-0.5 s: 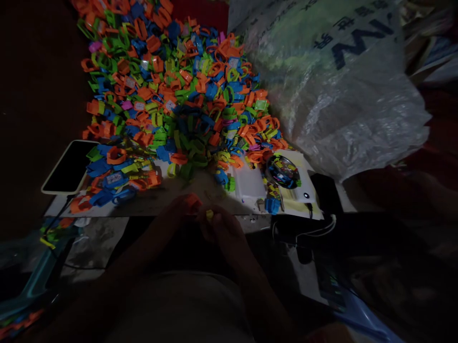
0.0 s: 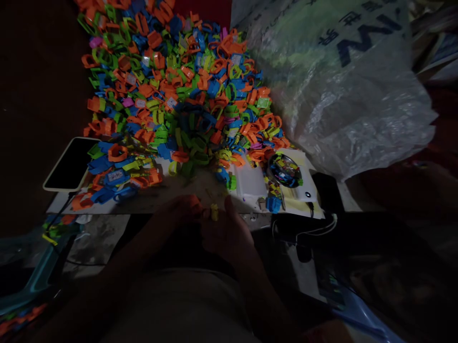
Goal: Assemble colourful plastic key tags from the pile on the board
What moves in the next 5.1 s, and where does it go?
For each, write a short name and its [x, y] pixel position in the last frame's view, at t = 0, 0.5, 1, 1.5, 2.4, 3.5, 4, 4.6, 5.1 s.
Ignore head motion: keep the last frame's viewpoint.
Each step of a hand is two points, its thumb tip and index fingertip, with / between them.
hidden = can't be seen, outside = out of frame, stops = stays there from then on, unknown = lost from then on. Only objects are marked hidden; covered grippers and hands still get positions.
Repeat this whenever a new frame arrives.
orange plastic tag: [195, 203] [194, 205] [190, 207] [190, 211] [189, 220] [115, 154] hidden hidden hidden
small yellow insert: [214, 212] [210, 210] [200, 213] [197, 213] hidden hidden hidden hidden hidden
yellow plastic tag: hidden hidden hidden hidden hidden hidden hidden [181, 169] [186, 188]
left hand: [193, 201]/[197, 205] [192, 203]/[196, 200] [189, 207]/[194, 210] [187, 212]/[190, 217] [186, 217]/[191, 221] [126, 161]/[109, 141] [176, 174]/[173, 165] [178, 170]/[177, 173] [191, 190]/[187, 185]
right hand: [227, 192]/[203, 216] [210, 211]/[206, 212] [204, 217]/[201, 210] [202, 217]/[197, 214] [197, 226]/[199, 228] [229, 172]/[224, 160] [218, 177]/[212, 170] [204, 181]/[201, 179] [209, 192]/[212, 192]

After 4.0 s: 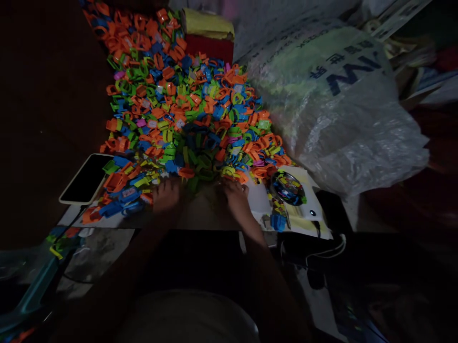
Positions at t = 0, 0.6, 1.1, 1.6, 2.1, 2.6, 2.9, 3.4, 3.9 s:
yellow plastic tag: hidden [188, 186] [192, 204] [194, 217] [198, 226] [195, 243] [168, 209] hidden hidden
left hand: [183, 190]/[180, 180] [185, 186]/[184, 189] [197, 206]/[194, 201] [201, 227]/[197, 208] [204, 233]/[200, 216] [204, 250]/[201, 238] [177, 214]/[172, 201] [175, 189]/[173, 176] [201, 192]/[200, 185]
right hand: [223, 193]/[217, 186] [209, 197]/[206, 195] [215, 209]/[217, 208] [216, 227]/[212, 222] [222, 231]/[213, 226] [205, 249]/[209, 249] [202, 218]/[208, 201] [210, 192]/[211, 190] [214, 210]/[212, 205]

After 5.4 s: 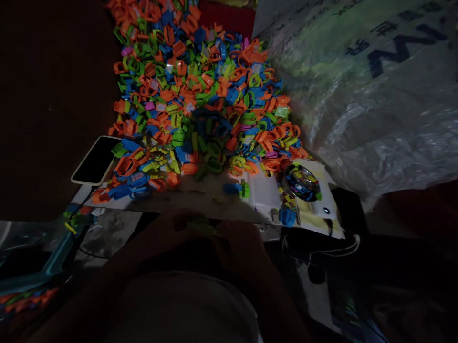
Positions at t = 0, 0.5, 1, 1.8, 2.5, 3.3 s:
green plastic tag: [201, 229] [124, 152] stops
orange plastic tag: [190, 169] [190, 169] [190, 169] [195, 174] [190, 194] [191, 205]
left hand: [200, 230]/[204, 217] [133, 158]/[122, 142] [169, 179]/[173, 169] [198, 179]/[198, 178] [202, 204]/[197, 188] [204, 214]/[199, 197]
right hand: [213, 234]/[217, 236] [223, 184]/[219, 179] [215, 181]/[215, 179] [224, 204]/[219, 197] [219, 211]/[216, 203] [218, 217]/[207, 205]

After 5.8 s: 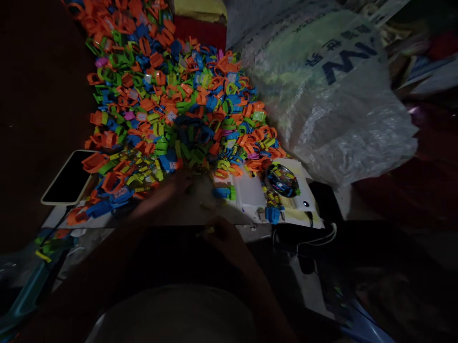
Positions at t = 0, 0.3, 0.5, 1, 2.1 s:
green plastic tag: hidden hidden [192, 209] [191, 217] [191, 230]
small yellow insert: [210, 231] [213, 224] [208, 217] [201, 216] [199, 231]
right hand: [205, 233]/[208, 227] [206, 228]/[212, 225] [208, 221]/[206, 214] [208, 220]/[205, 217] [200, 239]/[198, 239]

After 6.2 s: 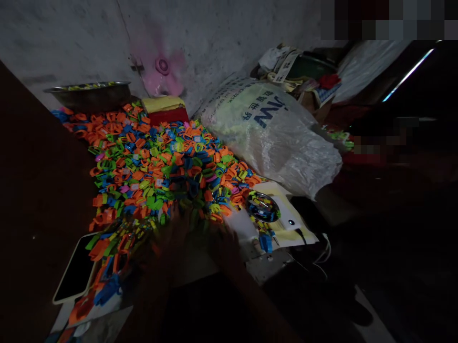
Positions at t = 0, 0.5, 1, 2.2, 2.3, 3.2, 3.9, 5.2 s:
blue plastic tag: hidden hidden [215, 240] [215, 240] [215, 240] [212, 247] [210, 260] [206, 277]
small yellow insert: hidden hidden hidden hidden hidden [230, 238] [226, 269] [221, 292]
right hand: [209, 247]/[210, 229] [218, 223]/[216, 218] [213, 219]/[216, 214] [215, 225]/[212, 221] [217, 227]/[214, 226] [229, 237]/[224, 235] [219, 270]/[215, 262] [209, 294]/[205, 290]

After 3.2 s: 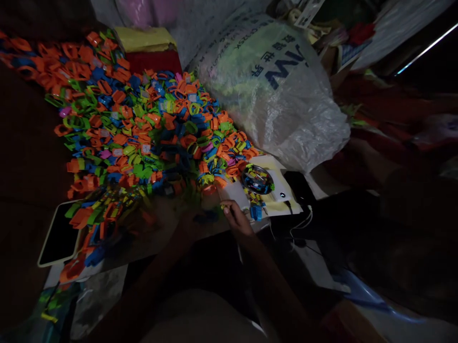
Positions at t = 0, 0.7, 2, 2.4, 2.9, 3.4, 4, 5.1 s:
blue plastic tag: [206, 216] [204, 230] [199, 243] [185, 238] [187, 248] [186, 251] [186, 251] [186, 255]
small yellow insert: [225, 209] [221, 237] [213, 254] [210, 251] [204, 243] [202, 248] hidden hidden
left hand: [207, 221]/[206, 216] [196, 227]/[202, 221] [197, 245]/[196, 233] [191, 239]/[186, 227] [198, 252]/[192, 232] [199, 255]/[188, 241] [196, 254]/[189, 245] [177, 251]/[186, 252]
right hand: [225, 207]/[219, 205] [213, 238]/[209, 231] [202, 257]/[198, 253] [208, 252]/[208, 235] [209, 248]/[205, 243] [206, 250]/[204, 252] [204, 253]/[200, 254] [201, 259]/[195, 255]

